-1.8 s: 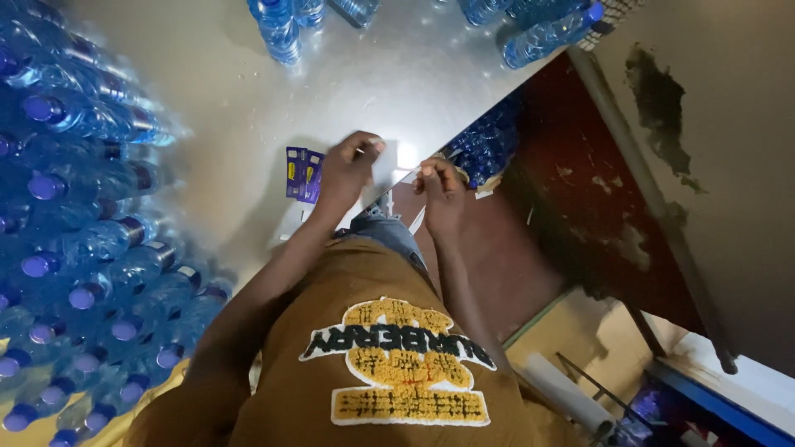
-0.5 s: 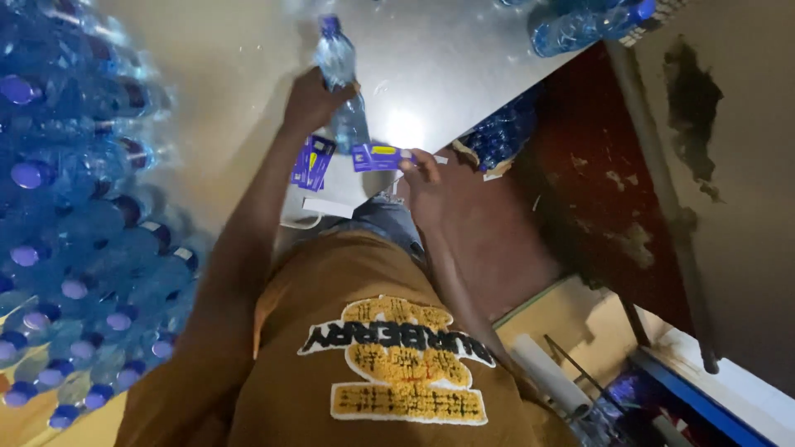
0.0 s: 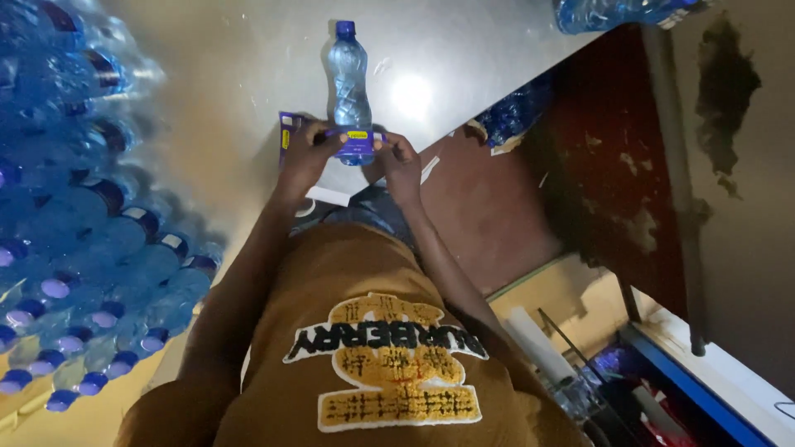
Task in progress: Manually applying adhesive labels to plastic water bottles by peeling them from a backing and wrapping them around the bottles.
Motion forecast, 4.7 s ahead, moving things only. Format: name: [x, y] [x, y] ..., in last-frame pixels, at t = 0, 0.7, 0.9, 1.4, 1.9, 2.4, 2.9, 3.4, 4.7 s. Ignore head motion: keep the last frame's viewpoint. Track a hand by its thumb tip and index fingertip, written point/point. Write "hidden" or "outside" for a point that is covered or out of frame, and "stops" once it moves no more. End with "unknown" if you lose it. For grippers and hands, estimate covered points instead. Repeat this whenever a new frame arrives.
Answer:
clear water bottle with blue cap: [350, 92] [348, 88] [346, 88] [341, 92] [346, 101] [278, 112] [126, 148] [95, 129] [95, 129]
purple and yellow label: [356, 140] [352, 136] [352, 137] [348, 137] [357, 132] [320, 160] hidden hidden hidden
purple and yellow label: hidden hidden hidden hidden hidden hidden [307, 152] [310, 158] [340, 145]
left hand: [350, 133]/[340, 133] [342, 125]/[339, 130] [343, 126]/[339, 129] [339, 127]/[334, 133] [349, 123]/[342, 110] [320, 148]/[279, 118] [181, 133]/[125, 153] [161, 130]/[112, 146] [335, 125]/[332, 115]
right hand: [377, 140]/[376, 134] [371, 126]/[371, 136] [371, 126]/[371, 134] [372, 119]/[364, 115] [365, 130]/[351, 140] [359, 170]/[352, 163] [343, 170]/[345, 169] [327, 156]/[327, 158] [367, 144]/[364, 139]

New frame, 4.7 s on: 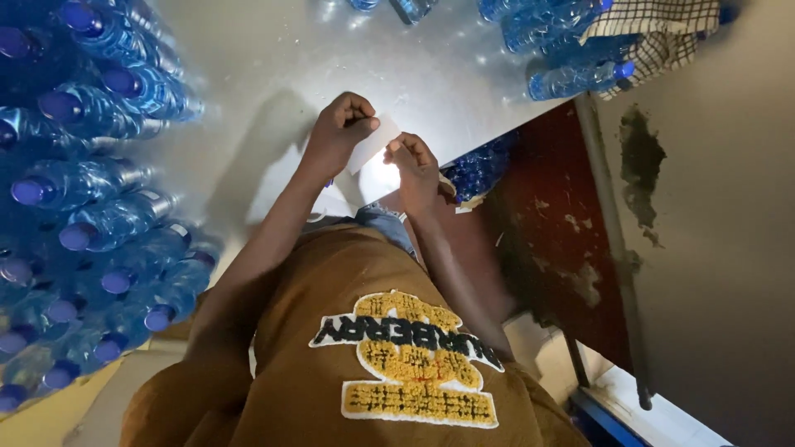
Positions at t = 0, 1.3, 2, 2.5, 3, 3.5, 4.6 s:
clear water bottle with blue cap: [363, 4] [363, 4] [363, 4] outside [383, 94] [389, 89] [384, 95]
purple and yellow label: [373, 143] [430, 175] [423, 141] [420, 175] [377, 149] [381, 131] [384, 135]
left hand: [377, 120]/[373, 114] [428, 178]/[430, 171] [423, 171]/[431, 133] outside [396, 96]/[373, 105] [377, 117]/[372, 123] [379, 120]/[365, 118]
right hand: [396, 144]/[392, 142] [432, 171]/[433, 165] [433, 157]/[441, 158] [442, 179]/[444, 174] [404, 146]/[402, 141] [398, 126]/[398, 123] [403, 125]/[387, 126]

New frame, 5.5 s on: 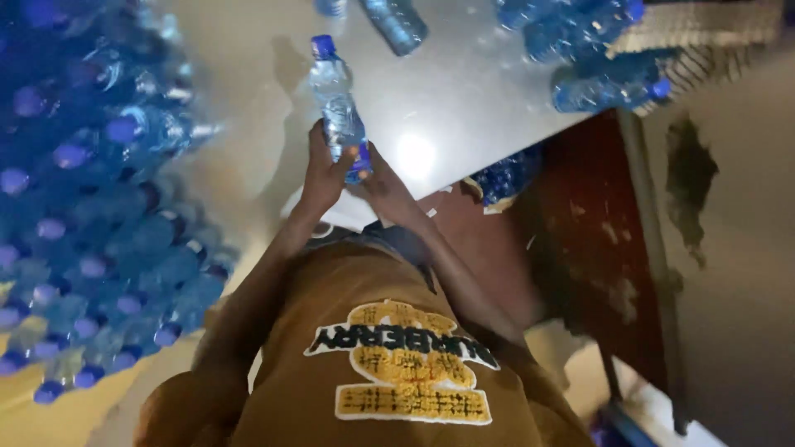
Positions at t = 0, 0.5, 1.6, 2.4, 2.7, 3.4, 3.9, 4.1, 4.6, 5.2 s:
clear water bottle with blue cap: [339, 109] [240, 175] [159, 130] stops
purple and yellow label: hidden [328, 176] [326, 180] [364, 183] [371, 169] [382, 181] [391, 184] [388, 189] [437, 202] [391, 133]
left hand: [352, 142]/[325, 118] [257, 191]/[227, 164] [276, 208]/[238, 197] [366, 162]/[374, 158] [368, 148]/[370, 143] [380, 160]/[373, 147] [406, 184]/[394, 163] [393, 159]/[380, 163] [439, 198]/[444, 192] [387, 154]/[385, 139]
right hand: [344, 164]/[350, 131] [246, 186]/[239, 146] [337, 181]/[347, 158] [384, 169]/[377, 153] [389, 164]/[386, 158] [402, 177]/[395, 169] [395, 179]/[392, 176] [420, 185]/[413, 184] [452, 197]/[446, 192] [430, 208]/[427, 208]

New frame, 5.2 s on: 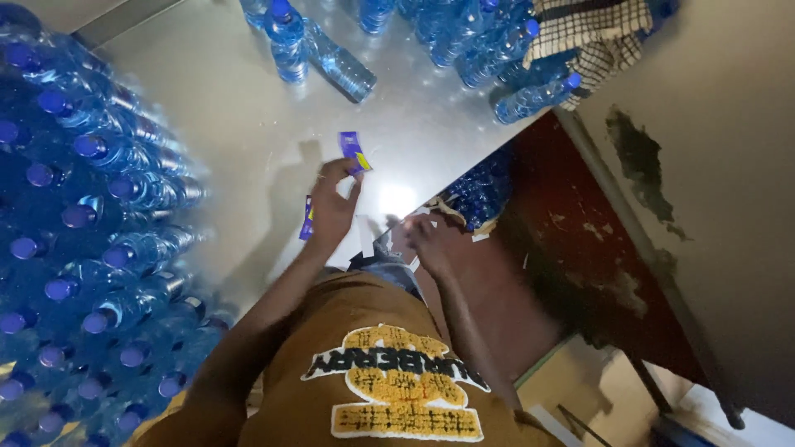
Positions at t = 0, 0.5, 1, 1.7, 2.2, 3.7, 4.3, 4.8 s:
clear water bottle with blue cap: [287, 41] [287, 41] [335, 144] [337, 148] [333, 152] [236, 223] [212, 236] [204, 246]
clear water bottle with blue cap: [340, 66] [340, 66] [340, 66] [340, 66] [340, 66] [340, 66] [340, 66] [223, 168]
purple and yellow label: [355, 153] [403, 182] [356, 198] [342, 184] [342, 185] [270, 227] [251, 222] hidden
left hand: [358, 176]/[353, 164] [324, 94]/[269, 56] [352, 137]/[334, 143] [338, 179]/[335, 178] [336, 181]/[333, 182] [263, 217]/[249, 219] [225, 219]/[187, 223] [229, 231]/[180, 249]
right hand: [408, 222]/[407, 225] [408, 202]/[423, 195] [375, 193]/[383, 189] [354, 172]/[357, 171] [344, 161]/[346, 168] [277, 245]/[264, 201] [286, 258]/[257, 213] [242, 203]/[256, 154]

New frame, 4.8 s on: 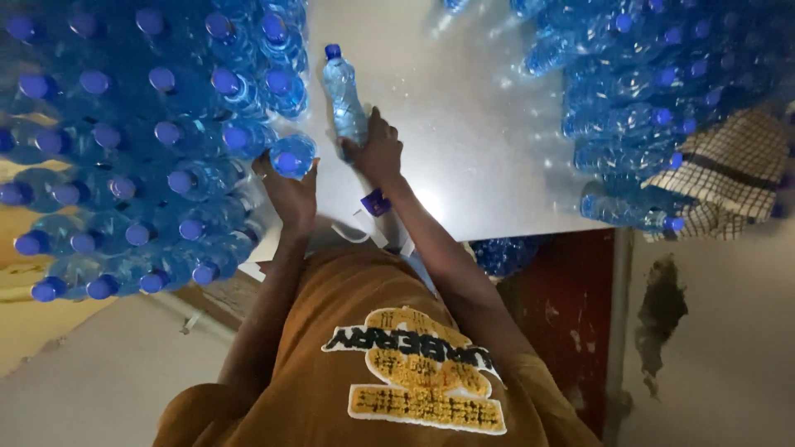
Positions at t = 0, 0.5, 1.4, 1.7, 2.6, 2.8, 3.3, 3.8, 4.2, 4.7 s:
clear water bottle with blue cap: [292, 159] [297, 134] stops
clear water bottle with blue cap: [347, 102] [376, 118] [433, 134] stops
purple and yellow label: [375, 202] [375, 202] [375, 202] [375, 202] [375, 202] [375, 202] [375, 202] [436, 185] [496, 243] [683, 348]
left hand: [316, 159]/[270, 149] [311, 156]/[310, 165] [312, 151]/[312, 172] [328, 163]/[334, 176] [362, 210]/[345, 190] [354, 195]/[349, 184] [352, 184]/[349, 187] [393, 201]/[385, 180] [416, 170]/[418, 165] [471, 194]/[469, 182]
right hand: [338, 140]/[373, 105] [366, 160]/[385, 124] [418, 142]/[452, 119] [410, 175]/[430, 161] [297, 34]/[290, 1] [306, 44]/[299, 8] [356, 126]/[356, 105] [405, 186]/[411, 180] [433, 199]/[425, 192] [479, 213]/[476, 206]

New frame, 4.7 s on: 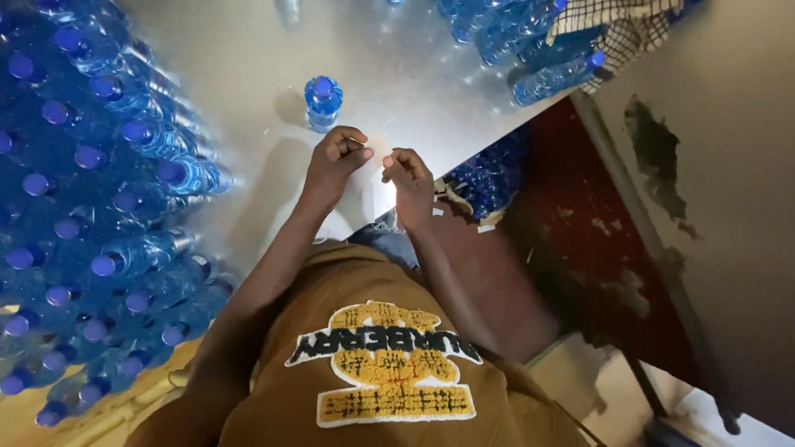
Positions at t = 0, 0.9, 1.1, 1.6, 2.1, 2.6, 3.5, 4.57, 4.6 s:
clear water bottle with blue cap: [323, 103] [323, 103] [323, 103] [323, 103] [323, 103] [339, 106] stops
purple and yellow label: [370, 151] [411, 185] [414, 187] [356, 131] [402, 170] [347, 156] [341, 139] [350, 139] [349, 137]
left hand: [370, 148]/[365, 139] [409, 188]/[411, 165] [420, 182]/[420, 177] [352, 149]/[354, 143] [343, 152]/[309, 127] [353, 108]/[331, 116] [333, 111]/[331, 128] [338, 112]/[335, 113] [338, 112]/[328, 109]
right hand: [390, 161]/[387, 157] [436, 185]/[436, 180] [433, 180]/[424, 178] [408, 225]/[414, 221] [412, 186]/[418, 183] [370, 147]/[367, 144] [353, 129]/[354, 132] [348, 164]/[345, 163] [345, 167]/[344, 164]

